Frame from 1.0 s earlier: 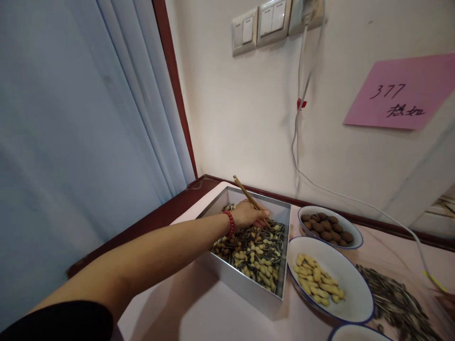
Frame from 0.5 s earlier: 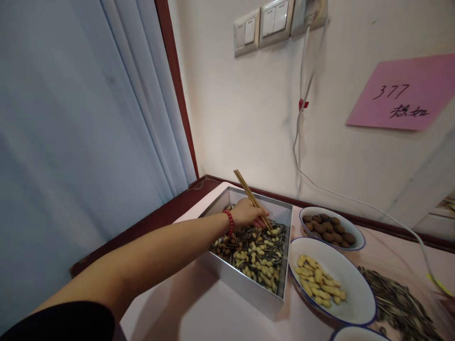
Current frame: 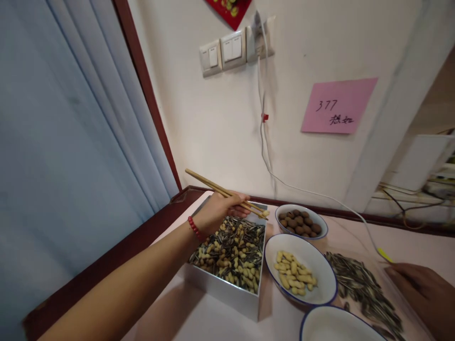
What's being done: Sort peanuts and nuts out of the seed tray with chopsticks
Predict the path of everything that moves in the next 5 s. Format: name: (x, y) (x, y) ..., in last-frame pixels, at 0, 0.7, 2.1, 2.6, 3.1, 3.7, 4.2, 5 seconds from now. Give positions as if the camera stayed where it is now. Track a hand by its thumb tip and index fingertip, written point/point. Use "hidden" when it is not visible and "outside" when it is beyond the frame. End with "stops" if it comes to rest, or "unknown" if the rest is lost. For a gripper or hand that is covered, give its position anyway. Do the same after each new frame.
wooden chopsticks: (226, 193) (209, 203) (227, 203) (227, 208) (206, 223) (204, 227) (205, 223) (246, 212)
left hand: (247, 199)/(251, 202) (243, 223)/(245, 223) (255, 215)/(256, 217) (259, 227)/(261, 228) (228, 246)/(226, 248) (226, 248)/(227, 248) (229, 242)/(224, 247) (281, 237)/(282, 238)

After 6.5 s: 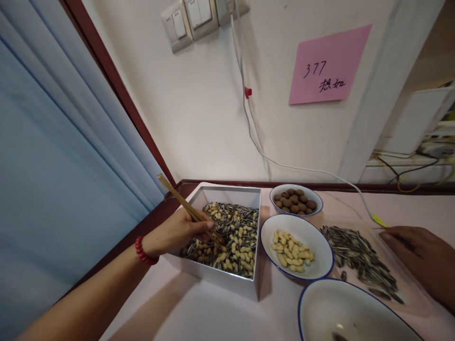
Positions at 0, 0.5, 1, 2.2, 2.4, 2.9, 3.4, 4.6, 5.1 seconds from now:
wooden chopsticks: (193, 212) (198, 213) (197, 186) (204, 216) (206, 218) (209, 215) (212, 217) (203, 210) (211, 209)
left hand: (219, 225)/(217, 230) (223, 230)/(219, 235) (235, 201)/(236, 204) (229, 237)/(231, 238) (229, 236)/(232, 235) (232, 233)/(233, 233) (232, 231)/(232, 234) (227, 224)/(225, 228) (232, 231)/(230, 234)

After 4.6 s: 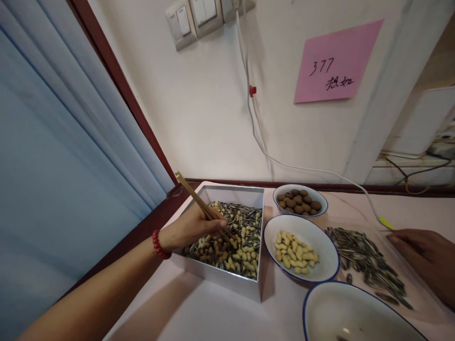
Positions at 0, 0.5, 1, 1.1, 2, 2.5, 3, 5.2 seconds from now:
wooden chopsticks: (206, 209) (214, 208) (205, 203) (203, 192) (208, 199) (217, 207) (220, 211) (205, 201)
peanut in shell: hidden hidden (236, 238) (246, 229) hidden hidden hidden hidden
left hand: (230, 223)/(228, 227) (235, 231)/(233, 234) (231, 215)/(229, 216) (234, 205)/(234, 207) (237, 215)/(238, 216) (240, 224)/(243, 223) (243, 228)/(245, 228) (233, 213)/(231, 217)

